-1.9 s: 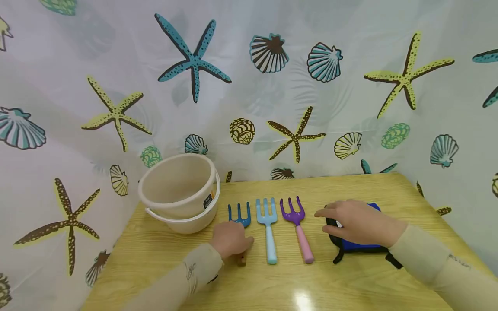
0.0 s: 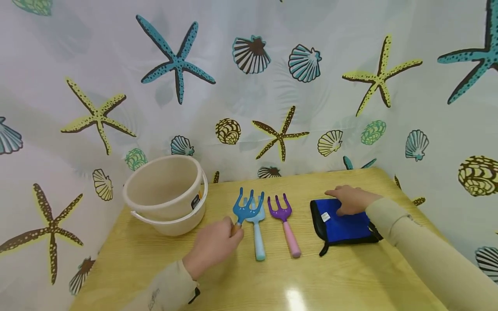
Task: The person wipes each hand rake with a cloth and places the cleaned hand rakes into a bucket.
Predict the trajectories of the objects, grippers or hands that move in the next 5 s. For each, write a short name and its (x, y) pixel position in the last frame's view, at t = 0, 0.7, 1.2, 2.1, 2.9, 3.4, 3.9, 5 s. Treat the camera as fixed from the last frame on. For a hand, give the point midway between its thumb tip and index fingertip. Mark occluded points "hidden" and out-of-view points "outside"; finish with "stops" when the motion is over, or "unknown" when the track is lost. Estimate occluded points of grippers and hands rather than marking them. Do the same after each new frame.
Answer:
blue hand rake with wooden handle: (242, 217) (242, 217) (241, 218) (244, 222) (250, 226) (257, 227) (252, 233) (253, 229)
blue cloth with black trim: (344, 223) (340, 218) (339, 228) (342, 231) (335, 204) (275, 199) (263, 211) (266, 207)
left hand: (239, 228) (240, 230) (240, 231) (243, 234) (247, 235) (258, 237) (259, 236) (259, 230)
right hand: (328, 198) (334, 204) (335, 218) (334, 229) (324, 199) (265, 201) (255, 214) (265, 206)

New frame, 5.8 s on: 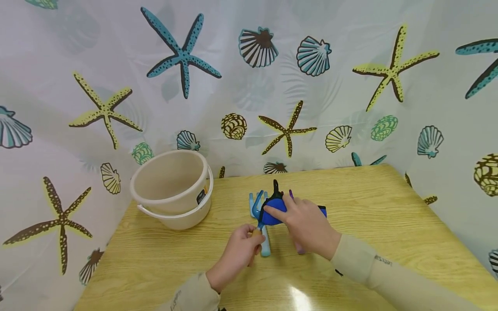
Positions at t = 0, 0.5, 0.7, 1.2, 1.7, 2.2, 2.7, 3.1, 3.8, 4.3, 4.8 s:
blue hand rake with wooden handle: (259, 227) (266, 226) (267, 226) (266, 230) (269, 228) (266, 228) (269, 229) stops
blue cloth with black trim: (280, 210) (284, 191) (275, 199) (274, 211) (278, 190) (272, 210) (277, 196) (274, 198) (275, 204) (274, 195) (276, 197)
left hand: (265, 232) (269, 234) (271, 234) (272, 236) stops
right hand: (277, 210) (277, 192) (270, 199) (270, 210) (270, 194) (269, 213) (272, 198) (269, 201) (266, 205) (267, 196) (268, 200)

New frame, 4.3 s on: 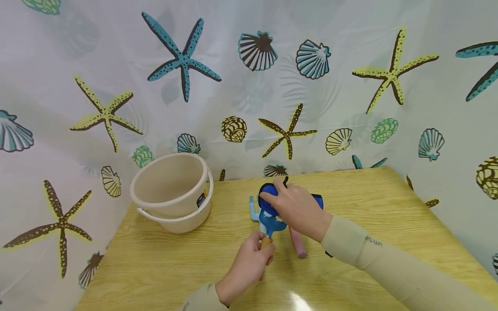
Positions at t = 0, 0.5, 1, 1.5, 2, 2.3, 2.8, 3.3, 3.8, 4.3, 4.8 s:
blue hand rake with wooden handle: (270, 230) (270, 230) (269, 229) (270, 229) (259, 224) (261, 226) (262, 223) (260, 229) (265, 231) (266, 226) (264, 227)
blue cloth with black trim: (274, 198) (275, 200) (271, 202) (279, 190) (267, 204) (271, 201) (275, 189) (272, 210) (283, 211) (295, 189) (290, 203)
left hand: (274, 238) (275, 239) (275, 238) (273, 237) (265, 231) (266, 232) (266, 230) (266, 233) (269, 238) stops
right hand: (266, 199) (268, 202) (267, 203) (273, 194) (262, 204) (270, 203) (270, 196) (266, 213) (279, 209) (290, 191) (288, 199)

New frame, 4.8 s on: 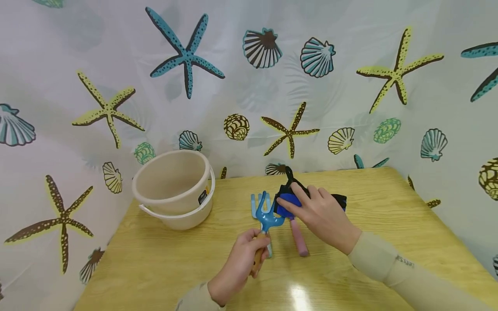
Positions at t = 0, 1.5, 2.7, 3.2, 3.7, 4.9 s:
blue hand rake with wooden handle: (266, 225) (275, 232) (271, 232) (269, 226) (267, 223) (264, 220)
blue cloth with black trim: (293, 202) (284, 211) (286, 220) (297, 216) (290, 220) (288, 212)
left hand: (270, 235) (280, 239) (276, 234) (273, 235) (272, 234) (271, 229)
right hand: (290, 198) (275, 212) (281, 221) (288, 220) (283, 222) (282, 217)

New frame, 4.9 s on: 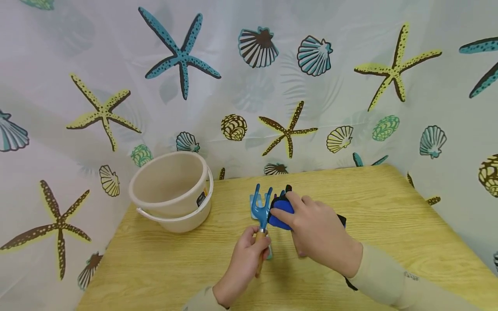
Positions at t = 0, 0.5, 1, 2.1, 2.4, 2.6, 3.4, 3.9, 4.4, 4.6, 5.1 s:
blue hand rake with wooden handle: (263, 221) (268, 227) (266, 227) (273, 228) (271, 231) (272, 232) (271, 239) (274, 235) (271, 238) (271, 239) (275, 234)
blue cloth with black trim: (286, 213) (279, 207) (273, 208) (278, 207) (276, 215) (277, 218) (275, 221) (281, 212) (276, 221) (276, 220) (285, 212)
left hand: (270, 230) (274, 233) (273, 232) (279, 234) (276, 234) (278, 237) (278, 237) (280, 239) (280, 237) (280, 238) (281, 240)
right hand: (281, 218) (274, 208) (266, 206) (273, 202) (268, 214) (271, 218) (271, 220) (277, 207) (275, 213) (274, 215) (285, 200)

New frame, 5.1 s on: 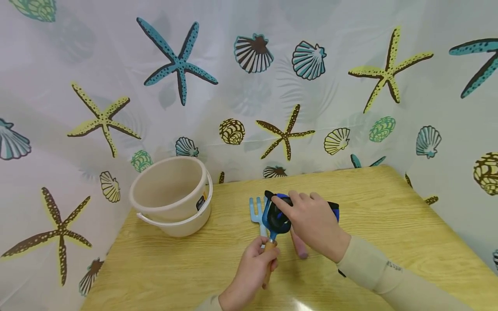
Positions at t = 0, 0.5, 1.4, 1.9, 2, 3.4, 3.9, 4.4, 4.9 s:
blue hand rake with wooden handle: (273, 236) (277, 235) (278, 235) (277, 245) (278, 244) (274, 249) (274, 233) (269, 245) (272, 231)
blue cloth with black trim: (283, 213) (277, 212) (277, 211) (273, 229) (273, 225) (278, 230) (288, 206) (278, 227) (287, 210)
right hand: (282, 202) (276, 207) (273, 205) (271, 222) (271, 219) (281, 222) (286, 196) (277, 220) (286, 202)

